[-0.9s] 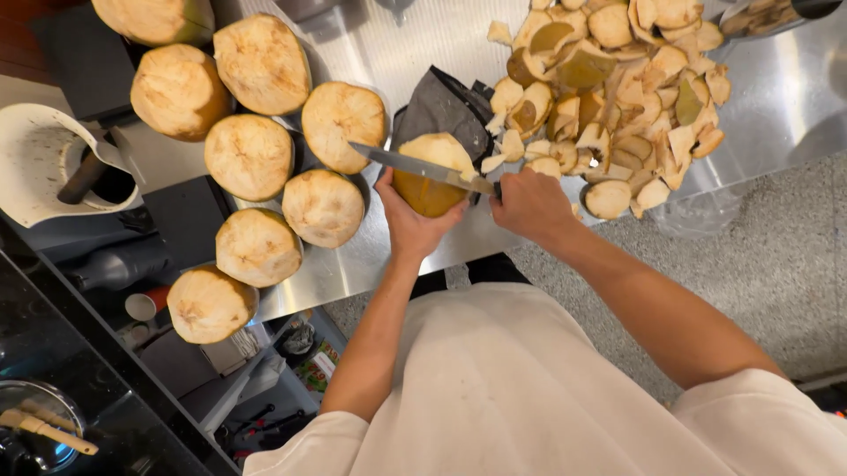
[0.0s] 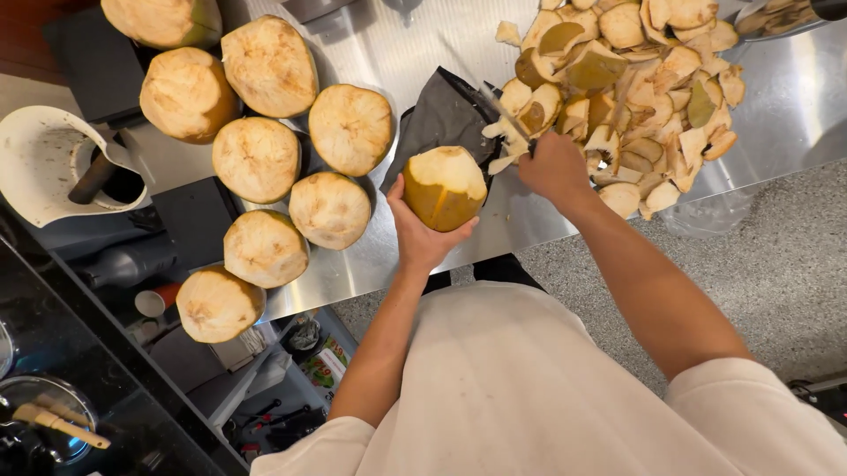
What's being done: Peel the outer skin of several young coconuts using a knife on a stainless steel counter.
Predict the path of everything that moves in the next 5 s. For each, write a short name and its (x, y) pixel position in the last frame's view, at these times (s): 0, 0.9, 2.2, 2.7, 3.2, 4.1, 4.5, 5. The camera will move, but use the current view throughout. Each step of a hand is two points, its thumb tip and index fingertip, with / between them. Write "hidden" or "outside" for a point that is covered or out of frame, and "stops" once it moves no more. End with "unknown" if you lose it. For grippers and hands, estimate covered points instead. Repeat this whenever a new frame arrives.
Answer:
long knife with black handle: (492, 100) (434, 127) (567, 140) (520, 183) (565, 125) (554, 153) (512, 173) (581, 164)
partly peeled young coconut: (443, 188) (445, 187) (456, 225) (459, 283) (479, 224) (419, 61) (393, 43) (393, 43)
left hand: (471, 220)/(397, 177) (470, 218)/(405, 177) (391, 216)/(477, 194) (469, 332)/(422, 229) (481, 278)/(449, 176) (430, 124)/(373, 18) (440, 128)/(392, 82) (532, 248)/(517, 256)
right hand: (526, 161)/(537, 164) (486, 170)/(499, 169) (549, 203)/(537, 221) (530, 210)/(517, 243) (571, 160)/(544, 199) (577, 187)/(558, 215) (536, 204)/(516, 232) (574, 230)/(567, 247)

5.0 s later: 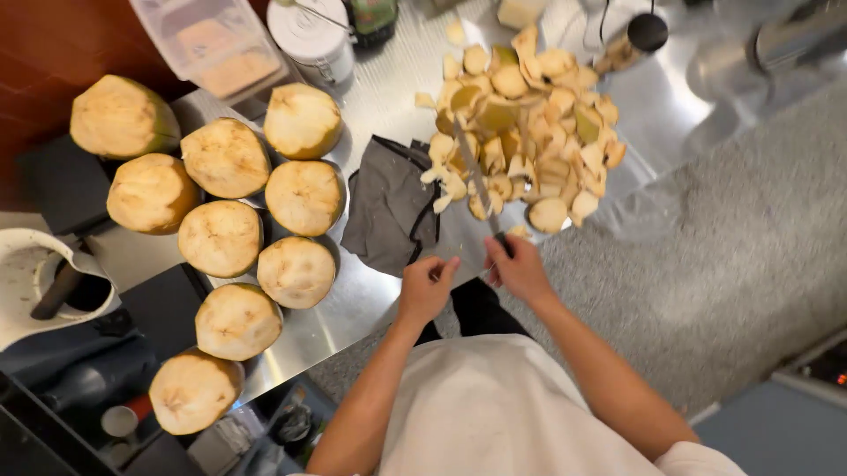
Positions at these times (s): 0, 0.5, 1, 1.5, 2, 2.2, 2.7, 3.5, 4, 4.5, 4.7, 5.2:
long knife with black handle: (479, 185) (520, 235) (575, 211) (565, 226) (478, 246) (475, 239) (422, 253) (416, 238) (378, 215) (439, 188) (381, 177) (412, 188)
dark gray cloth: (393, 206) (393, 206) (443, 153) (500, 166) (377, 308) (371, 306) (345, 316) (299, 337) (306, 324) (321, 311) (332, 296) (320, 291)
left hand: (454, 262)/(446, 274) (427, 236)/(395, 211) (444, 159)/(415, 146) (467, 165)/(444, 157) (361, 300)/(345, 300) (353, 299)/(335, 296) (334, 314)/(319, 307) (287, 332)/(276, 324) (297, 316)/(287, 309) (310, 301)/(299, 293) (318, 294)/(308, 285) (303, 299)/(288, 286)
right hand: (489, 240)/(490, 257) (527, 250)/(511, 266) (593, 242)/(571, 259) (586, 260)/(564, 274) (511, 271)/(503, 284) (509, 269)/(502, 280) (452, 286)/(458, 299) (442, 277)/(446, 282) (405, 251)/(415, 259) (449, 229)/(452, 242) (401, 217)/(407, 227) (426, 229)/(429, 251)

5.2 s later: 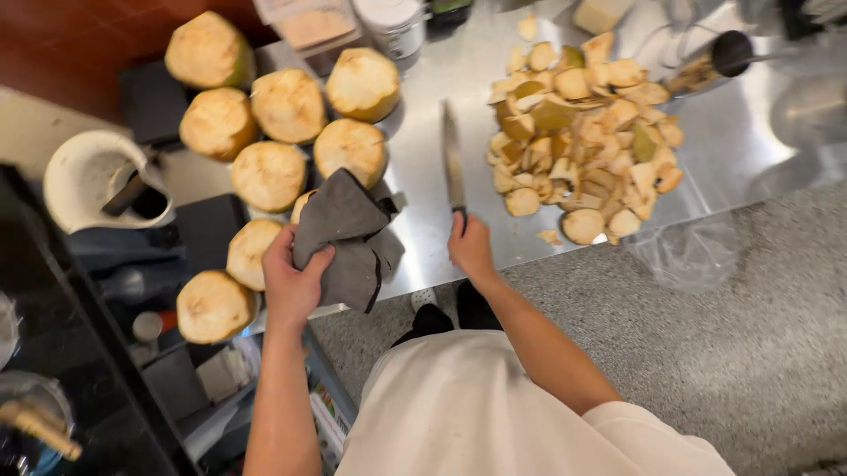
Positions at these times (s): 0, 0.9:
long knife with black handle: (454, 169) (406, 240)
dark gray cloth: (347, 239) (301, 278)
left hand: (331, 245)/(320, 230) (298, 283)/(289, 272)
right hand: (459, 211)/(457, 233) (422, 285)/(431, 295)

